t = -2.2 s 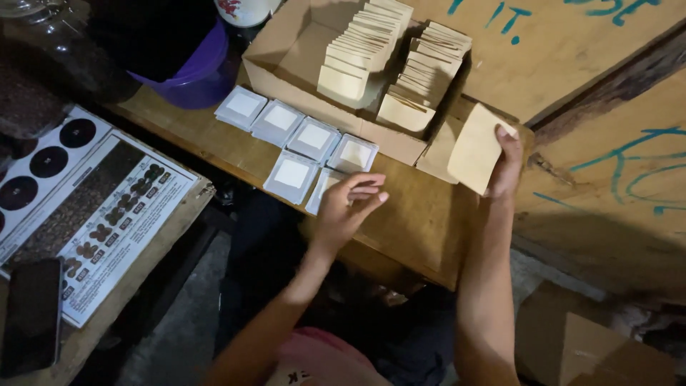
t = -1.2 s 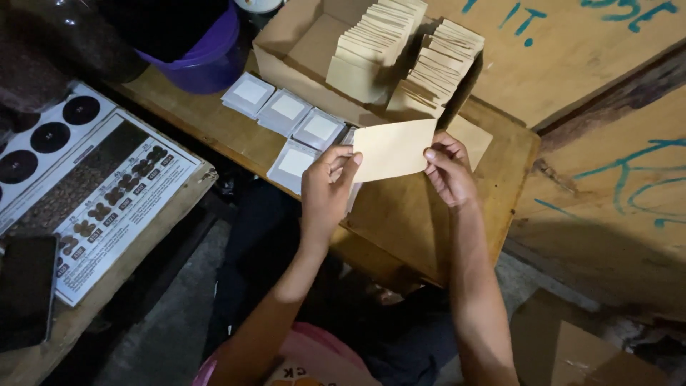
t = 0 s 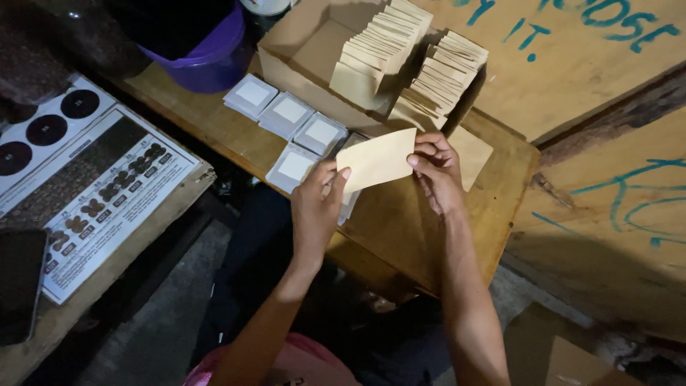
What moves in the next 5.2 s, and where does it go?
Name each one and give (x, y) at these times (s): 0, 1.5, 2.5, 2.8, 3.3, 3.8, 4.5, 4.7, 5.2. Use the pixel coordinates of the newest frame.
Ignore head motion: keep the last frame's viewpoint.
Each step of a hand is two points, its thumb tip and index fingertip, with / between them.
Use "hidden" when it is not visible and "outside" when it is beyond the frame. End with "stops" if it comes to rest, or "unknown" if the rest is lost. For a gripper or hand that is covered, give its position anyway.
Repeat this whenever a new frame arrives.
tan paper pouch: (376, 160) (359, 178) (367, 166) (374, 163) (380, 162) (373, 167) (378, 163) (381, 160) (386, 150)
left hand: (341, 170)/(344, 167) (321, 183)/(328, 188) (342, 181)/(334, 172) (351, 175)/(343, 168) (347, 155)/(351, 161) (342, 152)/(348, 151) (346, 148)/(351, 153) (354, 157)/(355, 147) (348, 158)/(350, 138)
right hand: (405, 158)/(416, 141) (387, 174)/(391, 174) (394, 168)/(393, 159) (404, 173)/(396, 162) (414, 158)/(405, 162) (407, 161)/(402, 169) (409, 177)/(401, 158) (410, 178)/(403, 157) (420, 174)/(411, 149)

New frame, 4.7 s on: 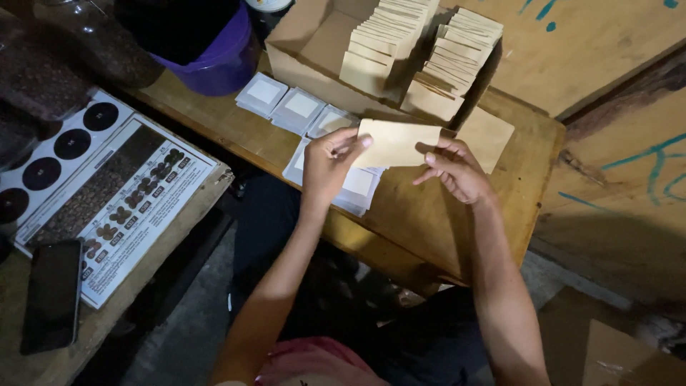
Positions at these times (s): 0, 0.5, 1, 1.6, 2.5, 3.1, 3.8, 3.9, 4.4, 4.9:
tan paper pouch: (398, 144) (403, 133) (378, 120) (357, 128) (297, 147) (300, 142) (322, 145) (325, 147) stops
white drip coffee filter bag: (357, 183) (357, 183) (357, 183) (357, 183) (357, 184) (376, 181) (400, 141) (393, 145) (392, 150) (390, 151)
left hand: (371, 141)/(371, 131) (365, 143)/(365, 122) (388, 131)/(329, 96) (372, 126)/(315, 100) (304, 145)/(259, 132) (306, 135)/(264, 130) (325, 130)/(293, 136) (327, 130)/(296, 135) (337, 131)/(294, 137) (341, 135)/(293, 137)
right hand: (430, 161)/(420, 139) (439, 155)/(428, 130) (392, 175)/(403, 138) (393, 165)/(391, 148) (355, 196)/(375, 208) (379, 198)/(379, 176) (408, 147)/(420, 139) (397, 153)/(410, 142) (394, 155)/(402, 145) (391, 158)/(399, 150)

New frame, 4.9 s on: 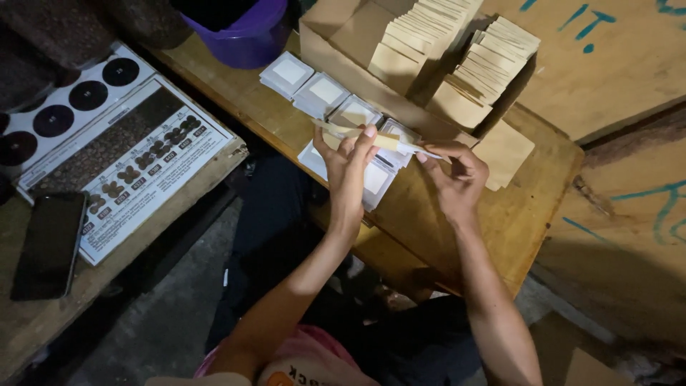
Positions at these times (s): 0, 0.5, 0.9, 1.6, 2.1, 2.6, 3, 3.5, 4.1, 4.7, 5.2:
tan paper pouch: (358, 135) (374, 140) (375, 141) (382, 135) (446, 131) (421, 139) (406, 130) (435, 46) (398, 58) (397, 52) (396, 45)
left hand: (376, 123)/(321, 120) (399, 135)/(336, 129) (400, 133)/(337, 129) (395, 120)/(346, 125) (394, 121)/(370, 112) (409, 130)/(407, 131) (389, 112)/(385, 103) (421, 24)/(417, 17) (381, 46)/(379, 42) (374, 44)/(373, 44) (383, 42)/(390, 15)
right hand: (415, 156)/(425, 148) (418, 152)/(429, 141) (416, 154)/(431, 136) (422, 153)/(448, 129) (461, 139)/(471, 132) (410, 163)/(423, 139) (407, 157)/(419, 139) (458, 44)/(472, 46) (419, 70)/(425, 49) (390, 66)/(416, 59) (394, 57)/(426, 29)

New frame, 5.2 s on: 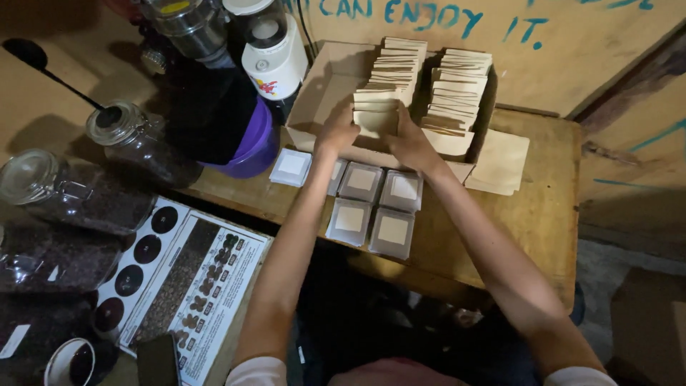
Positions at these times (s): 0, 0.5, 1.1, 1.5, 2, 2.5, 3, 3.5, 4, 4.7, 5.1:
tan paper pouch: (501, 161) (501, 161) (501, 161) (501, 161) (501, 161) (507, 158) (528, 143) (482, 173) (440, 185) (434, 191) (432, 192)
left hand: (362, 122)/(359, 97) (362, 126)/(360, 106) (345, 109)/(339, 80) (353, 136)/(353, 121) (386, 166)/(383, 146) (426, 183)/(422, 163) (472, 212)/(459, 185) (490, 222)/(466, 192) (434, 194)/(429, 196) (413, 197)/(412, 196) (409, 199)/(410, 200)
right hand: (377, 142)/(394, 105) (383, 141)/(397, 105) (411, 126)/(424, 74) (553, 102)/(554, 122) (504, 151)/(528, 126) (540, 139)/(544, 137) (578, 130)/(583, 132) (506, 149)/(521, 146) (465, 166)/(472, 152) (459, 180)/(474, 169) (456, 184)/(470, 171)

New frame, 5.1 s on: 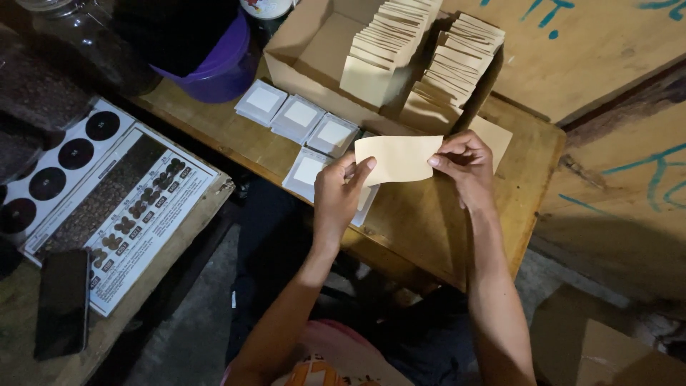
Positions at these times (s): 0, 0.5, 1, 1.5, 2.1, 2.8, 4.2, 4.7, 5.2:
tan paper pouch: (398, 160) (393, 157) (389, 155) (388, 152) (388, 152) (387, 155) (350, 158) (341, 165) (287, 160)
left hand: (371, 161)/(373, 165) (367, 160)/(371, 163) (366, 162)/(360, 168) (367, 164)/(362, 169) (358, 153)/(350, 139) (364, 169)/(363, 155) (374, 145)/(304, 116) (372, 160)/(298, 126) (315, 144)/(250, 131)
right hand: (426, 159)/(444, 149) (418, 165)/(428, 149) (413, 156)/(421, 155) (421, 160)/(422, 151) (434, 152)/(427, 152) (430, 154)/(422, 151) (388, 199)/(384, 158) (377, 204)/(367, 180) (388, 163)/(385, 152)

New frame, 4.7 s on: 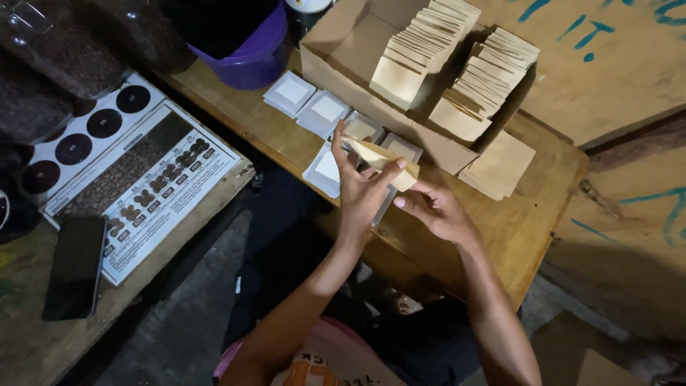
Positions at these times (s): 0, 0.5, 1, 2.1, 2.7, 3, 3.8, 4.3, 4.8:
tan paper pouch: (382, 159) (336, 147) (328, 145) (343, 153) (352, 164) (353, 162) (351, 165) (366, 172) (376, 176)
white drip coffee filter bag: (382, 202) (382, 202) (382, 202) (421, 199) (419, 196) (415, 191) (401, 189) hidden hidden
left hand: (409, 158)/(335, 119) (354, 137)/(287, 118) (340, 133)/(283, 119) (355, 143)/(311, 138) (370, 155)/(325, 143) (374, 152)/(319, 142) (376, 151)/(316, 143) (384, 161)/(332, 150) (369, 157)/(356, 160)
right hand: (400, 205)/(392, 181) (416, 166)/(414, 155) (360, 210)/(394, 214) (432, 202)/(453, 189) (416, 198)/(440, 195) (419, 197)/(446, 190) (397, 196)/(418, 189) (403, 202)/(420, 169) (379, 203)/(435, 164)

